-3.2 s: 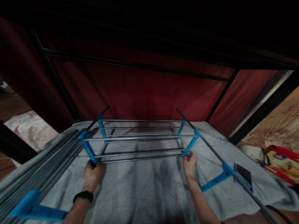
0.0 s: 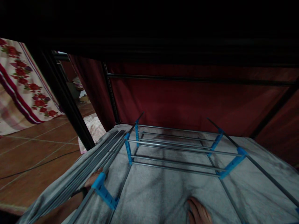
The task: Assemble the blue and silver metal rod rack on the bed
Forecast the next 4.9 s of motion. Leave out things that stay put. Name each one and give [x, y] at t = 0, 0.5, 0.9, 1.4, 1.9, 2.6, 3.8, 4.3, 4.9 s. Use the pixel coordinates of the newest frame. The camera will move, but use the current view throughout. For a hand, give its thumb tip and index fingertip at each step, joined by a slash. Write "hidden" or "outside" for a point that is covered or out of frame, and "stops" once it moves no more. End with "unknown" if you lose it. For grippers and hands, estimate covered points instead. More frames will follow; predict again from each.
silver metal rod: hidden [97, 142] [127, 147] [171, 154] [182, 177] [170, 168] [170, 161] [170, 162] [172, 192]
right hand: [190, 212]/[186, 203] [190, 211]/[186, 200] [194, 204]/[192, 194] [238, 189]/[230, 180] [227, 185]/[228, 183] [217, 160]/[217, 163] [229, 168]/[232, 167] [231, 170]/[236, 163] [230, 198]/[232, 195]

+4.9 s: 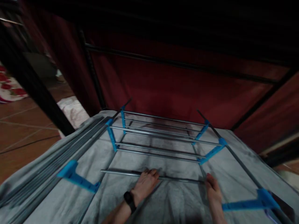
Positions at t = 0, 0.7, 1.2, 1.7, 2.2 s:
left hand: [158, 180]/[159, 180] [158, 183]/[158, 179] [155, 181]/[158, 178] [151, 174]/[154, 169] [116, 146]/[111, 141]

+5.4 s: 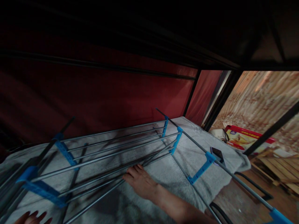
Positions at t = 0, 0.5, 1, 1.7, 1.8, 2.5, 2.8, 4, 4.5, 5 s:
silver metal rod: [131, 175] [132, 176] [125, 175] [129, 165] [129, 165] [125, 166] [127, 164] stops
right hand: [128, 181]/[125, 180] [128, 181]/[126, 181] [129, 174]/[124, 175] [131, 167]/[122, 168] [131, 166]/[122, 167] [84, 186]/[75, 183] [61, 191]/[53, 188] [57, 191]/[54, 191] [58, 191]/[55, 193] [54, 192]/[54, 194]

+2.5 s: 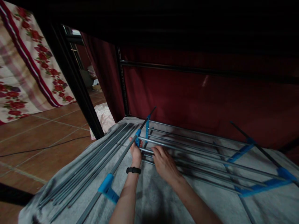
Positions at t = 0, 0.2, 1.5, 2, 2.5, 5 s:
blue and silver rod rack: [189, 157] [189, 157] [188, 156] [188, 156] [188, 156] [184, 152]
silver metal rod: [187, 163] [187, 162] [187, 162] [187, 162] [187, 162] [184, 157]
right hand: [155, 156]/[151, 151] [144, 150]/[141, 145] [142, 148]/[140, 147] [143, 149]/[140, 148] [141, 148]/[140, 148] [151, 151]/[151, 151]

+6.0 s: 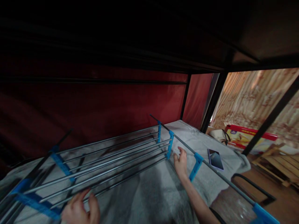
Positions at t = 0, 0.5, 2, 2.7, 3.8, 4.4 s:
silver metal rod: [122, 167] [126, 162] [124, 161] [124, 161] [120, 167] [117, 164]
left hand: [100, 186]/[99, 181] [139, 152]/[140, 150] [138, 151]/[136, 151] [138, 151]/[137, 151] [132, 158]/[127, 158] [129, 154]/[126, 157]
right hand: [174, 154]/[175, 149] [169, 140]/[168, 133] [167, 140]/[166, 134] [166, 141]/[165, 135] [165, 143]/[168, 144] [166, 140]/[166, 135]

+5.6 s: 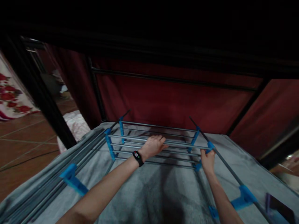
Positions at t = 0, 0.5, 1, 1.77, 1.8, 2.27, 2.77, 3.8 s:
left hand: [167, 146]/[163, 144] [160, 146]/[157, 144] [119, 128]/[115, 127] [107, 136]/[107, 136] [107, 136]/[107, 136] [107, 137]/[106, 137] [109, 134]/[109, 132] [111, 133]/[111, 132]

